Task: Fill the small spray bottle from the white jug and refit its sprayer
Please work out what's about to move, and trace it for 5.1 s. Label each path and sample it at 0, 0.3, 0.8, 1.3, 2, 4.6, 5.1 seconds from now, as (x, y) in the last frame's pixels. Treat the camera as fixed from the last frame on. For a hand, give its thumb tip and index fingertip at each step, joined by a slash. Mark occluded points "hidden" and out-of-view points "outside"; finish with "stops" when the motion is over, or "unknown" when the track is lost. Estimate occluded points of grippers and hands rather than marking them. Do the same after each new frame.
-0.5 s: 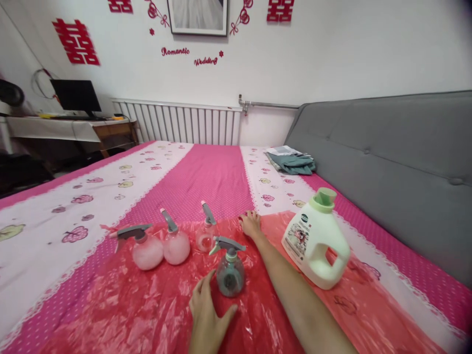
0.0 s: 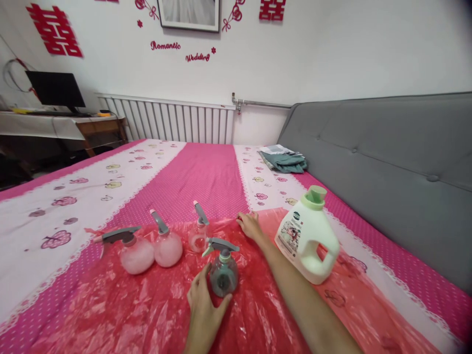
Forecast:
left hand: (225, 290)/(210, 267) (224, 289)/(210, 268) (222, 289)/(208, 269) (222, 290)/(209, 269) (222, 292)/(211, 269) (144, 230)/(195, 318) (174, 247)/(223, 262)

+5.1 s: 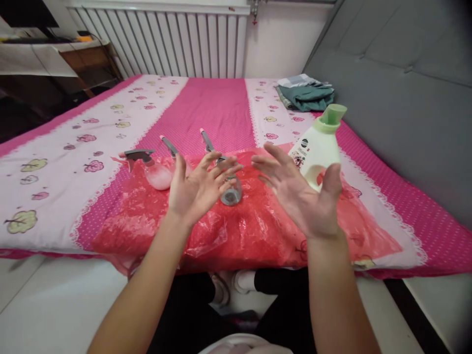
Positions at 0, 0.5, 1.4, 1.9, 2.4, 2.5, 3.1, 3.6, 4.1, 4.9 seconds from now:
clear gray-green spray bottle: (231, 192) (231, 192) (265, 185) (252, 207) (252, 208) (253, 203) (235, 195) (238, 204) (240, 205) (246, 202)
gray sprayer head with green trigger: (225, 161) (225, 161) (284, 159) (256, 185) (256, 184) (258, 178) (241, 167) (239, 176) (243, 172) (246, 175)
left hand: (175, 150)/(217, 157) (177, 186)/(203, 173) (181, 215)/(201, 215) (188, 215)/(204, 216) (199, 220)/(206, 218) (206, 218)/(209, 217) (239, 176)/(235, 166) (241, 186)/(224, 172) (247, 183)/(230, 175) (245, 184)/(239, 175)
right hand: (339, 155)/(263, 151) (263, 200)/(255, 191) (256, 185)/(277, 171) (244, 209)/(256, 196) (243, 209)/(256, 192) (244, 206)/(256, 191) (224, 198)/(233, 181) (228, 208)/(233, 186) (233, 209)/(240, 185) (236, 205)/(244, 186)

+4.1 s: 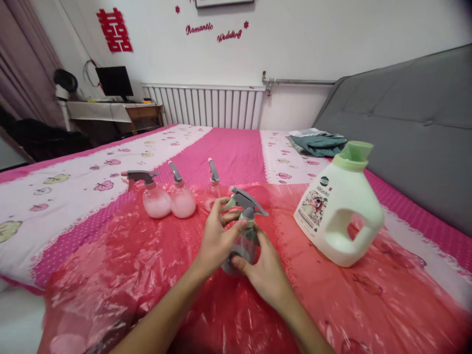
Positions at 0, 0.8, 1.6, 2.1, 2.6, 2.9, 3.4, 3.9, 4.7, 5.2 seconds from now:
clear gray-green spray bottle: (241, 250) (250, 247) (249, 255) (248, 255) (248, 254) (248, 254) (248, 254) (249, 254) (252, 253) (253, 253)
gray sprayer head with green trigger: (247, 203) (251, 208) (260, 219) (261, 225) (275, 228) (282, 232) (278, 227) (278, 224) (281, 220) (283, 221)
left hand: (251, 218)/(233, 206) (250, 220)/(244, 208) (253, 227)/(253, 219) (260, 234)/(259, 227) (260, 237)/(260, 225) (263, 241)/(262, 227) (260, 241)/(257, 225) (260, 238)/(264, 226) stops
right hand: (232, 254)/(245, 223) (237, 249)/(251, 225) (257, 230)/(259, 227) (263, 228)/(262, 223) (257, 232)/(259, 219) (258, 232)/(266, 231) (262, 236)/(267, 219) (295, 224)/(295, 213) (298, 219)/(297, 213) (305, 219)/(302, 219)

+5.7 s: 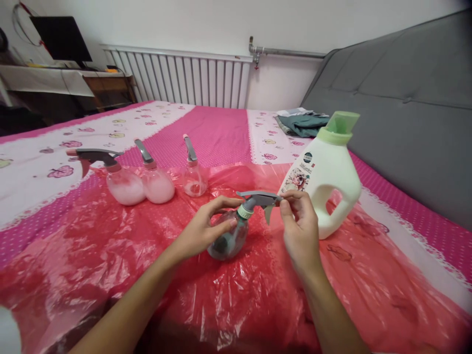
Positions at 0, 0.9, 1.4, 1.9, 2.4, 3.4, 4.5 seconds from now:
gray sprayer head with green trigger: (259, 201) (263, 208) (267, 217) (271, 225) (267, 221) (310, 206) (272, 214)
left hand: (239, 222)/(243, 207) (243, 227)/(242, 213) (250, 235)/(250, 224) (249, 243)/(252, 224) (248, 240)/(251, 223) (241, 227)/(245, 211) (234, 214)/(232, 206)
right hand: (283, 198)/(281, 198) (280, 198)/(274, 200) (283, 194)/(277, 203) (284, 206)/(285, 203) (278, 197)/(279, 214) (328, 192)/(329, 185) (283, 203)/(290, 205)

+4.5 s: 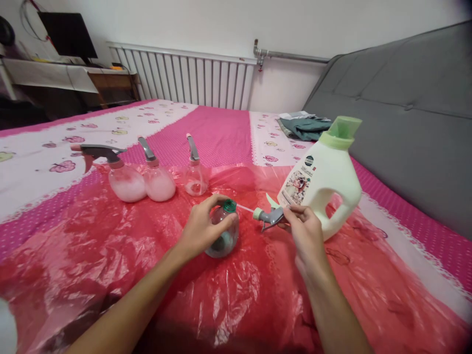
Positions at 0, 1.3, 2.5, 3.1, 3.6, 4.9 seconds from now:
white detergent jug: (323, 184) (318, 187) (427, 182) (331, 219) (352, 210) hidden
clear gray-green spray bottle: (223, 232) (201, 218) stops
gray sprayer head with green trigger: (272, 215) (266, 235) stops
translucent green jug cap: (341, 132) (339, 131) outside (284, 154) (280, 136) (311, 124)
left hand: (235, 214)/(233, 206) (208, 193)/(197, 187) (184, 182)/(185, 180) (324, 111)/(292, 122) (285, 97)/(266, 124) (321, 94)/(295, 117)
right hand: (283, 205)/(290, 207) (325, 195)/(335, 199) (430, 200)/(447, 217) (321, 217)/(334, 204) (316, 207)/(338, 208) unknown

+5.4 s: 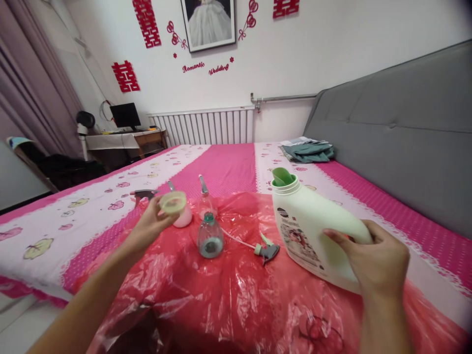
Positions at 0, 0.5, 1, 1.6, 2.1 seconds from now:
white detergent jug: (317, 233) (318, 237) (315, 231) (289, 235) (273, 215)
translucent green jug cap: (173, 204) (170, 219) (167, 238) stops
right hand: (322, 225)/(345, 228) (324, 226)/(345, 227) (319, 228)/(342, 225) (312, 220)/(325, 213) (296, 201)/(283, 199)

